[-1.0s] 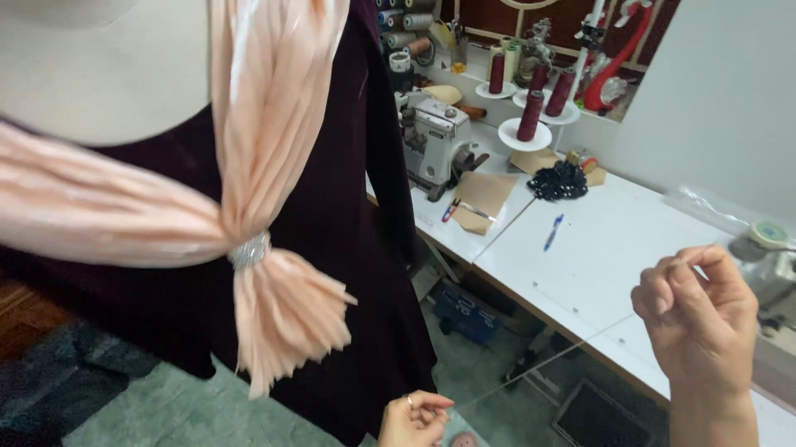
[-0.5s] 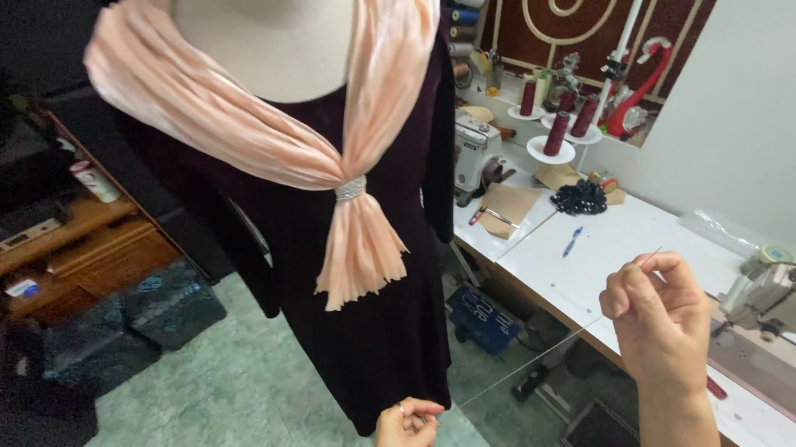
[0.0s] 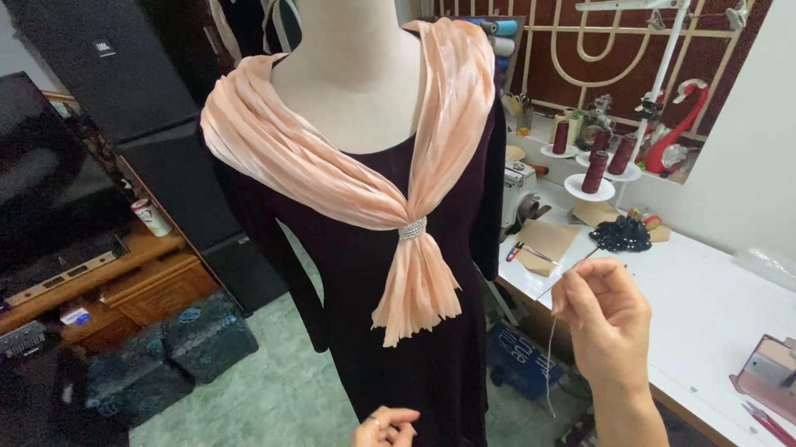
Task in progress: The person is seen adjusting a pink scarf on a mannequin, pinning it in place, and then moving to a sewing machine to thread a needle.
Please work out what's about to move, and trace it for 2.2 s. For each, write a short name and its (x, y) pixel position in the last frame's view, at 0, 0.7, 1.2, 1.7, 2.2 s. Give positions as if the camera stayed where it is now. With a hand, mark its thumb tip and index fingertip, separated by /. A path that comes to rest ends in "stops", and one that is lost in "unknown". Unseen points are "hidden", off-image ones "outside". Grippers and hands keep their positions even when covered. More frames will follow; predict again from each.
sewing needle with pale thread: (551, 338) (482, 281) (471, 265) (463, 261) (459, 264)
right hand: (570, 276)/(570, 279) (474, 242)/(472, 244) (458, 234)/(448, 227) (457, 231)/(448, 232) (449, 231)/(444, 236)

